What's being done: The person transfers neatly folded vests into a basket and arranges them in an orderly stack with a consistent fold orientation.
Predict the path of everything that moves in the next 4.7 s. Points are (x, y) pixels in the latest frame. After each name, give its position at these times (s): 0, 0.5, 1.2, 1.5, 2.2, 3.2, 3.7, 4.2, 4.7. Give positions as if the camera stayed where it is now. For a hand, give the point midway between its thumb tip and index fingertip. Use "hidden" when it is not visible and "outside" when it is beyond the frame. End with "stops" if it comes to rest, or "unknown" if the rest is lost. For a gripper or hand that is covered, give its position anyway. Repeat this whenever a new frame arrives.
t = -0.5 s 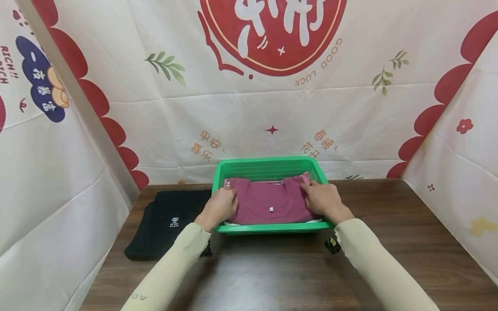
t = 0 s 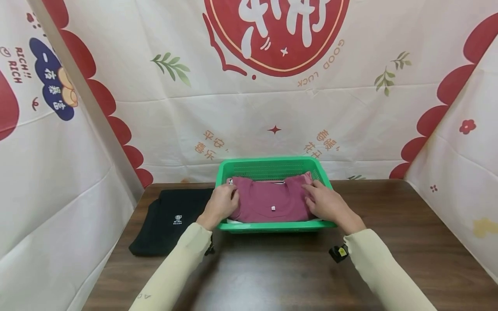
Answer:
left hand: (246, 192) (231, 191) (188, 212) (174, 218) (153, 222) (146, 222) (150, 218) (152, 218) (155, 215)
right hand: (311, 193) (307, 200) (280, 212) (262, 218) (230, 244) (209, 244) (209, 233) (207, 227) (203, 227)

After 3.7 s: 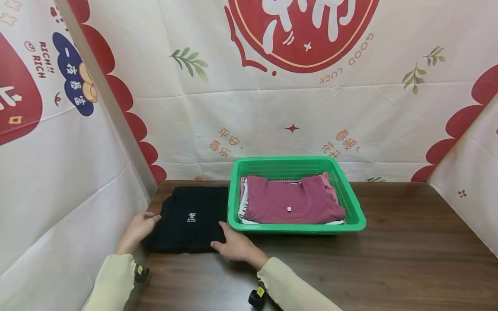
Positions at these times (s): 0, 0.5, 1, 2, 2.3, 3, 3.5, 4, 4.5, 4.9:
left hand: (164, 216) (166, 215) (170, 213) (177, 221) (178, 221) (176, 220) (177, 219) (173, 218) stops
right hand: (224, 233) (222, 226) (218, 226) (227, 220) (223, 228) stops

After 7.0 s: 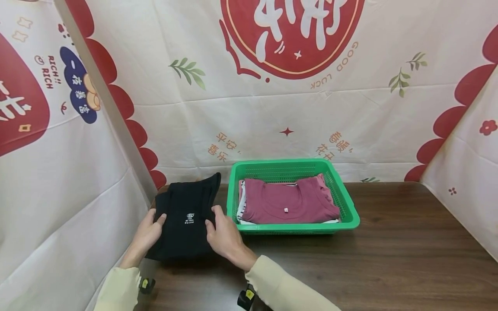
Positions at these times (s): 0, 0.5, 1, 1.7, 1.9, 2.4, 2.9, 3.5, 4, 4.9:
folded black vest with white logo: (186, 218) (191, 212) (195, 209) (204, 203) (206, 202) (215, 199) (225, 197) (235, 194) (244, 192) (263, 191)
left hand: (171, 213) (176, 208) (179, 204) (184, 194) (188, 193) (198, 190) (207, 187) (218, 185) (227, 181) (245, 180)
right hand: (216, 214) (222, 207) (228, 202) (238, 195) (241, 195) (252, 193) (261, 191) (272, 189) (282, 187) (300, 185)

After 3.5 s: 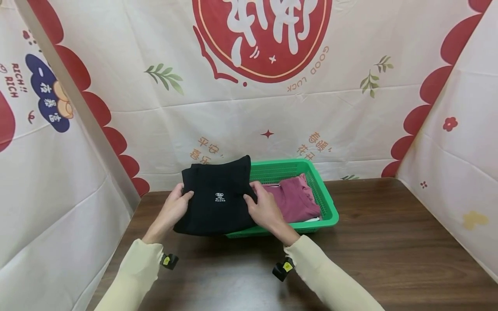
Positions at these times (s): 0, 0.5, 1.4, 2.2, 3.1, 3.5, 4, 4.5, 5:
folded black vest with white logo: (216, 197) (226, 195) (245, 193) (255, 191) (263, 196) (264, 197) (267, 200) stops
left hand: (200, 189) (208, 185) (227, 183) (237, 181) (246, 184) (245, 185) (248, 189) (246, 193) (248, 194)
right hand: (253, 190) (263, 188) (281, 186) (289, 184) (300, 185) (300, 185) (304, 185) (305, 187) (303, 189)

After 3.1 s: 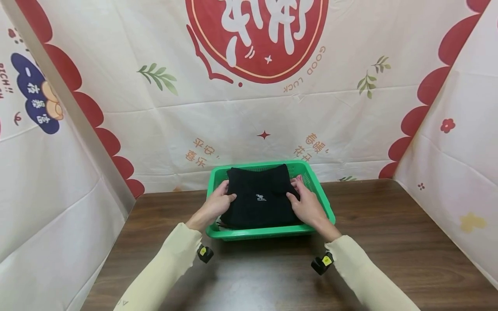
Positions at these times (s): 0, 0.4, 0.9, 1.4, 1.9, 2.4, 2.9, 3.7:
left hand: (242, 186) (241, 187) (244, 191) (242, 195) (244, 196) (255, 207) (253, 213) (250, 213)
right hand: (297, 187) (297, 187) (301, 187) (301, 189) (299, 191) (290, 203) (289, 213) (292, 211)

